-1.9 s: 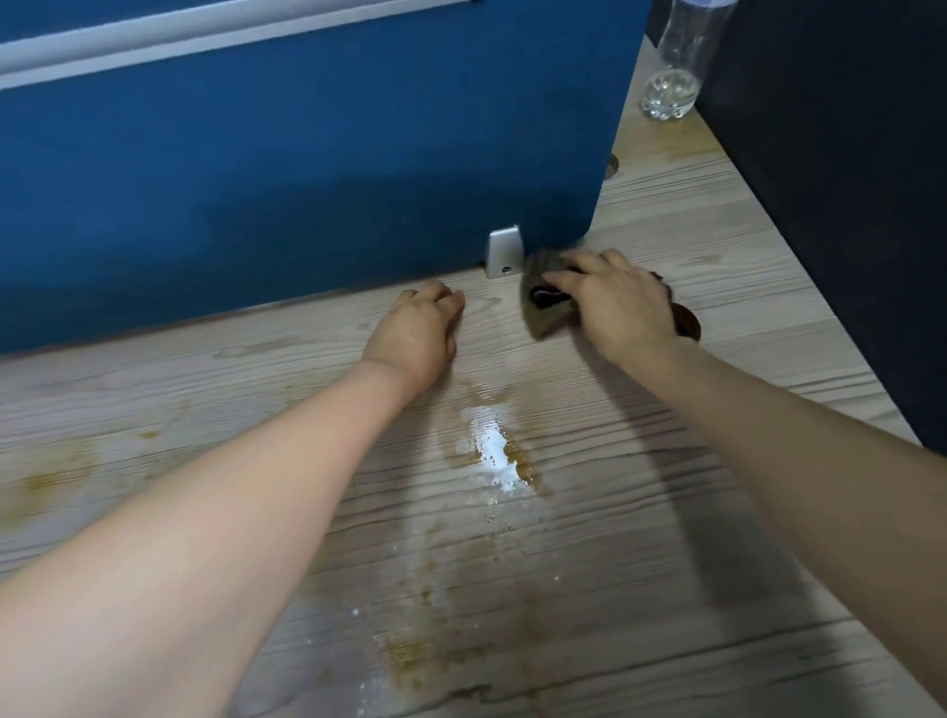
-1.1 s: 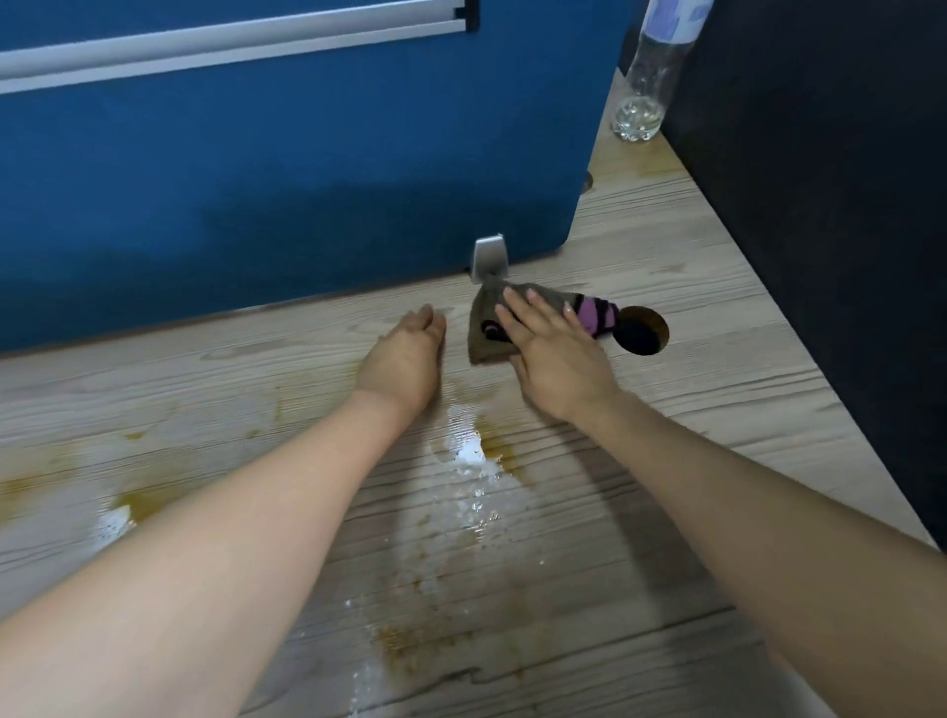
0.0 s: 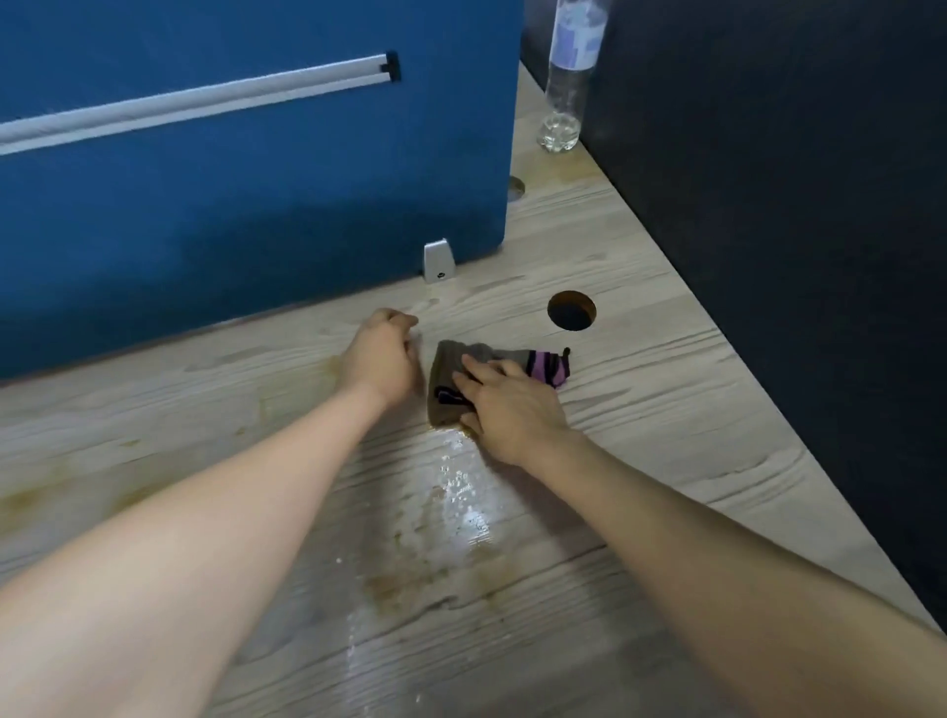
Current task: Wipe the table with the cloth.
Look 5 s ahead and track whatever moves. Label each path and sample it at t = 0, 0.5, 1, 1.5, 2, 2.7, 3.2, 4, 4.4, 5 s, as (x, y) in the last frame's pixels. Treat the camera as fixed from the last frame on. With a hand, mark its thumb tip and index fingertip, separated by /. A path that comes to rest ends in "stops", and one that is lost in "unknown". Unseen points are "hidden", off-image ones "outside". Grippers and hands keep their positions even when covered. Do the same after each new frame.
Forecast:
brown cloth with purple and black trim: (485, 379) (503, 376) (457, 326) (411, 319) (340, 337) (424, 348) (437, 355) (542, 405) (547, 417) (510, 435)
left hand: (406, 336)/(414, 316) (521, 390)/(537, 341) (482, 329)/(478, 290) (429, 319)/(412, 285) (357, 337)/(331, 305) (443, 347)/(426, 307) (459, 360)/(441, 315) (566, 414)/(556, 362) (572, 420)/(551, 368) (535, 448)/(522, 393)
right hand: (465, 403)/(452, 358) (578, 343)/(578, 308) (556, 342)/(566, 322) (560, 341)/(569, 323) (559, 343)/(570, 323) (557, 344)/(568, 322) (557, 345)/(568, 321) (637, 342)/(627, 319) (645, 404)/(632, 370) (591, 396)/(579, 364)

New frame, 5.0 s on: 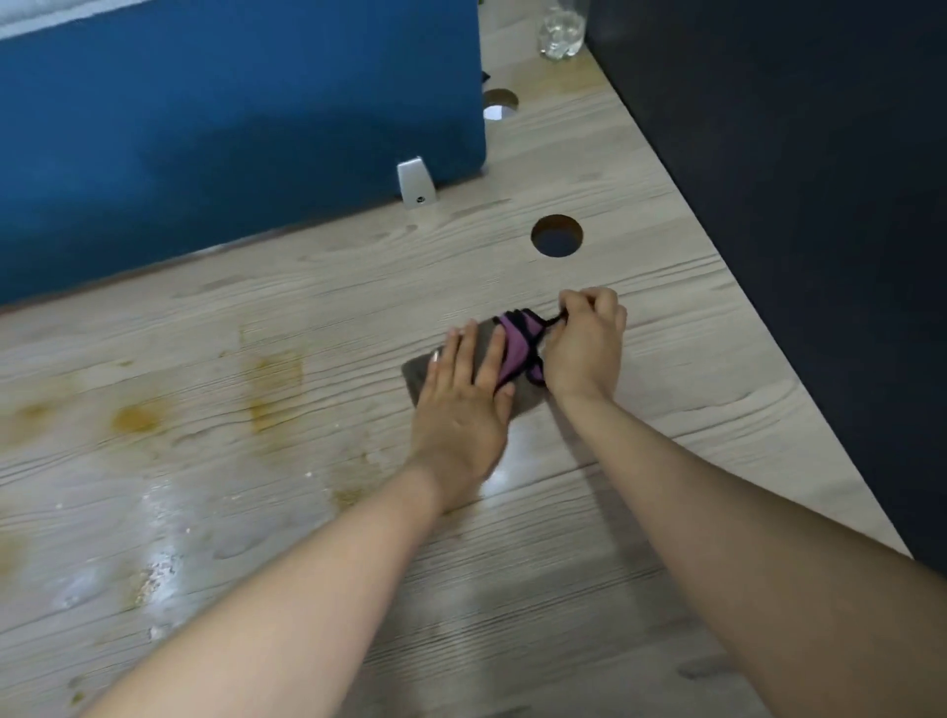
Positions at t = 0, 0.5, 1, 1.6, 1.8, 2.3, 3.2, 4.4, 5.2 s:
brown cloth with purple and black trim: (479, 361) (393, 343) (335, 316) (336, 307) (267, 283) (358, 305) (432, 325) (516, 389) (328, 344)
left hand: (505, 375)/(493, 319) (414, 352)/(398, 301) (354, 321)/(329, 280) (356, 314)/(339, 269) (288, 287)/(270, 250) (369, 311)/(367, 263) (458, 331)/(440, 282) (540, 405)/(532, 347) (346, 350)/(328, 306)
right hand: (570, 325)/(561, 292) (508, 304)/(505, 268) (493, 310)/(498, 275) (496, 310)/(499, 276) (496, 308)/(501, 275) (495, 309)/(499, 274) (550, 291)/(543, 260) (610, 355)/(611, 326) (497, 360)/(501, 338)

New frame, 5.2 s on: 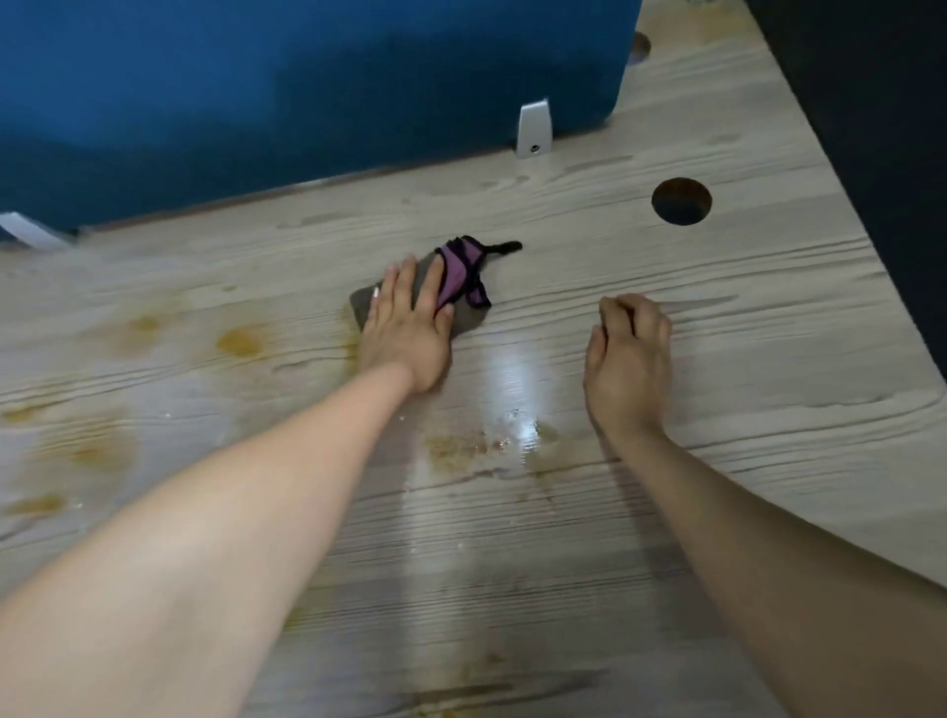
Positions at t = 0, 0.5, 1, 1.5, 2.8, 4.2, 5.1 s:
brown cloth with purple and black trim: (426, 292) (409, 294) (423, 311) (453, 324) (578, 378) (494, 390) (459, 403)
left hand: (445, 300)/(429, 253) (429, 302)/(413, 254) (441, 319)/(432, 265) (470, 339)/(471, 282) (603, 402)/(596, 340) (512, 407)/(507, 348) (481, 422)/(475, 363)
right hand: (604, 327)/(606, 305) (604, 335)/(607, 302) (603, 335)/(606, 300) (602, 333)/(606, 303) (732, 429)/(742, 390) (690, 431)/(698, 389) (654, 434)/(670, 396)

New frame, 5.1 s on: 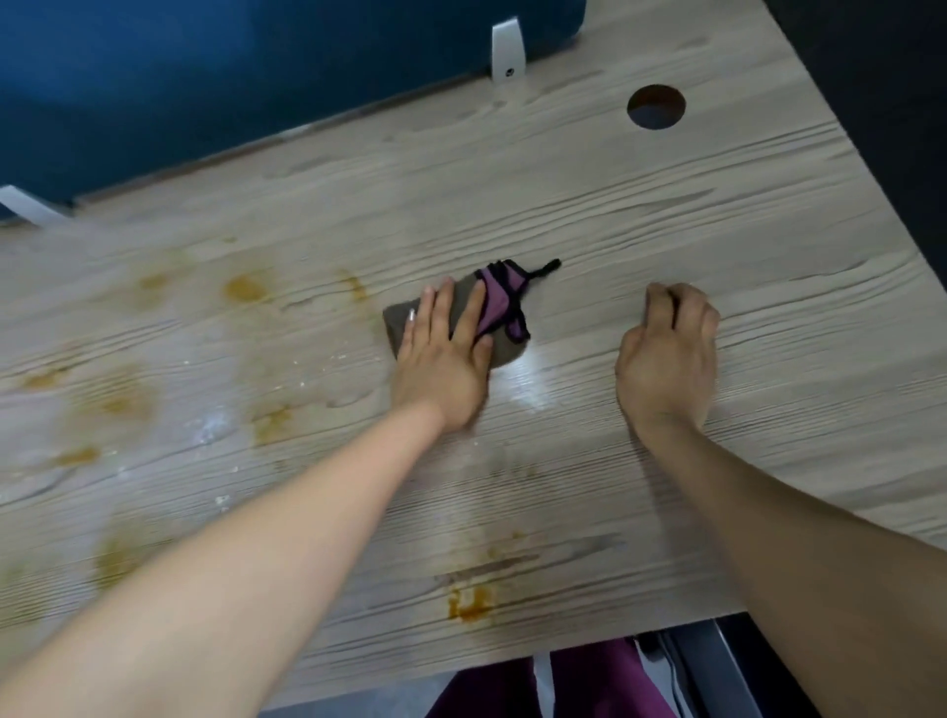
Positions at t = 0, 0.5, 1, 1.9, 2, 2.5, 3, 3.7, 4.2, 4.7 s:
brown cloth with purple and black trim: (462, 315) (491, 332) (535, 319) (687, 343) (623, 290) (716, 438) (702, 436) (678, 428) (718, 393) (713, 392)
left hand: (484, 331)/(473, 277) (513, 352)/(504, 293) (561, 336)/(548, 280) (701, 364)/(724, 304) (650, 313)/(648, 256) (745, 476)/(758, 404) (594, 442)/(597, 372) (528, 414)/(522, 354) stops
right hand: (647, 326)/(660, 289) (648, 328)/(661, 291) (697, 323)/(690, 281) (801, 370)/(796, 339) (802, 368)/(801, 335) (833, 427)/(820, 383) (732, 420)/(751, 400) (629, 369)/(671, 325) (653, 347)/(692, 296) (667, 349)/(687, 292)

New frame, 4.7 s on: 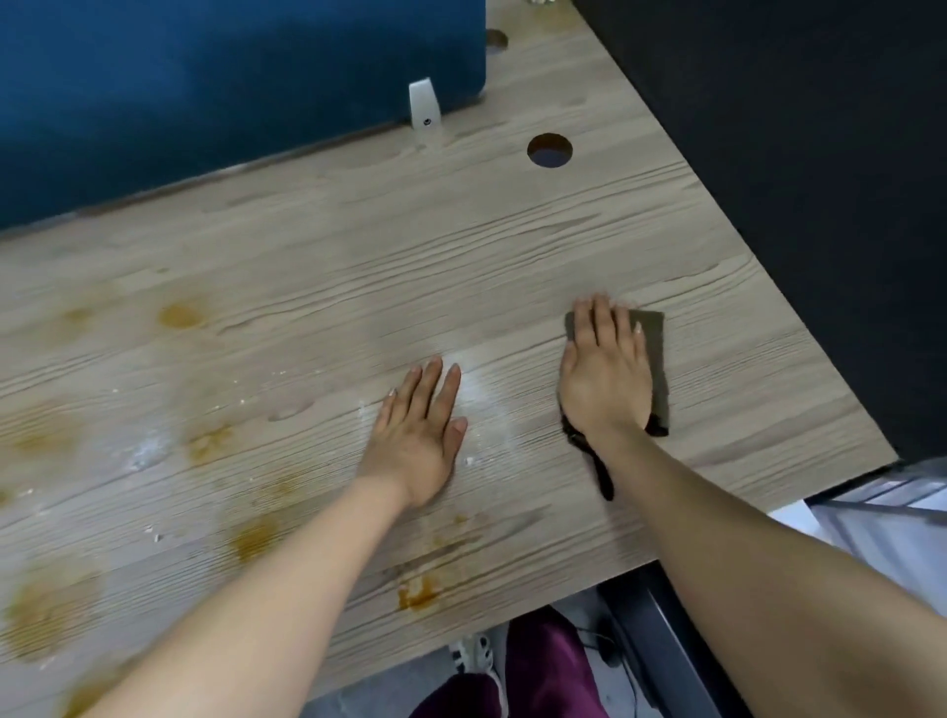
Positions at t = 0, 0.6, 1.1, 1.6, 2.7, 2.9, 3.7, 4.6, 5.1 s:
brown cloth with purple and black trim: (616, 375) (592, 365) (555, 380) (571, 401) (599, 500) (649, 479) (482, 545) (539, 489) (475, 508)
left hand: (460, 410)/(450, 359) (442, 413)/(430, 361) (342, 484)/(321, 434) (341, 488)/(326, 439) (341, 553)/(321, 504) stops
right hand: (575, 342)/(586, 293) (549, 329)/(575, 284) (513, 353)/(529, 308) (526, 376)/(534, 329) (559, 481)/(551, 422) (606, 448)/(625, 396) (439, 527)/(451, 464) (499, 466)/(513, 428) (434, 493)/(440, 455)

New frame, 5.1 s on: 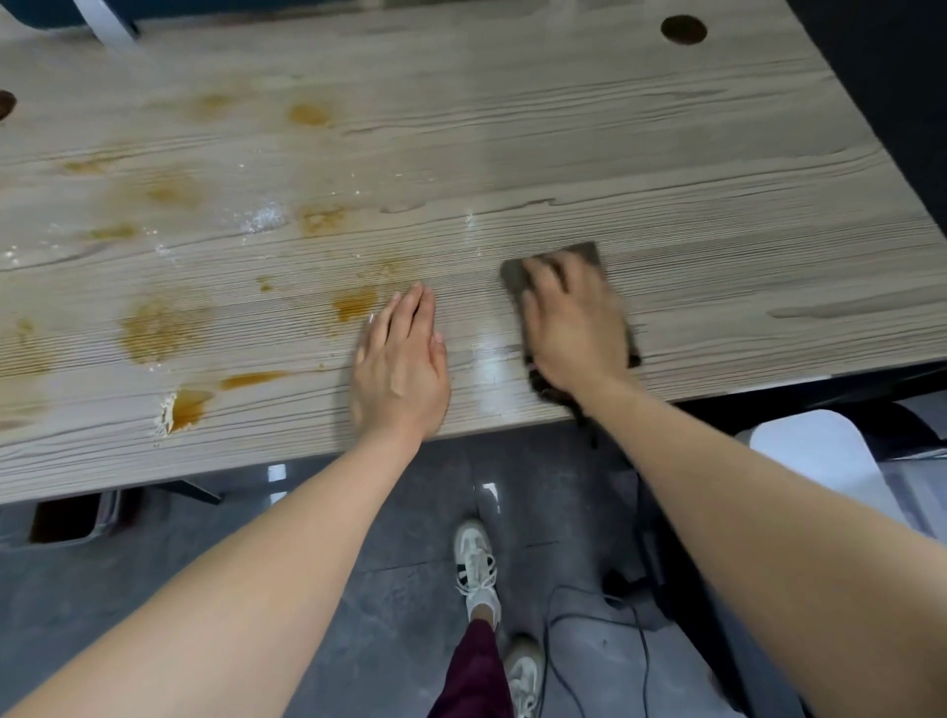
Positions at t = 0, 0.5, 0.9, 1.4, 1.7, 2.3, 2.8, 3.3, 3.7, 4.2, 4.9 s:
brown cloth with purple and black trim: (567, 318) (545, 325) (618, 322) (456, 341) (434, 339) (401, 336) (437, 309) (453, 275) (475, 224) (473, 175) (428, 225)
left hand: (431, 328)/(420, 281) (431, 328)/(420, 282) (424, 330)/(424, 288) (310, 352)/(310, 307) (311, 353)/(314, 309) (313, 355)/(317, 312) (311, 353)/(318, 310) (317, 250)/(325, 222) (346, 230)/(353, 202) stops
right hand: (533, 291)/(541, 264) (511, 298)/(515, 274) (584, 285)/(602, 254) (417, 323)/(423, 287) (393, 317)/(413, 274) (363, 321)/(361, 291) (401, 290)/(400, 252) (418, 255)/(424, 216) (439, 208)/(446, 171) (437, 165)/(448, 127) (391, 214)/(396, 177)

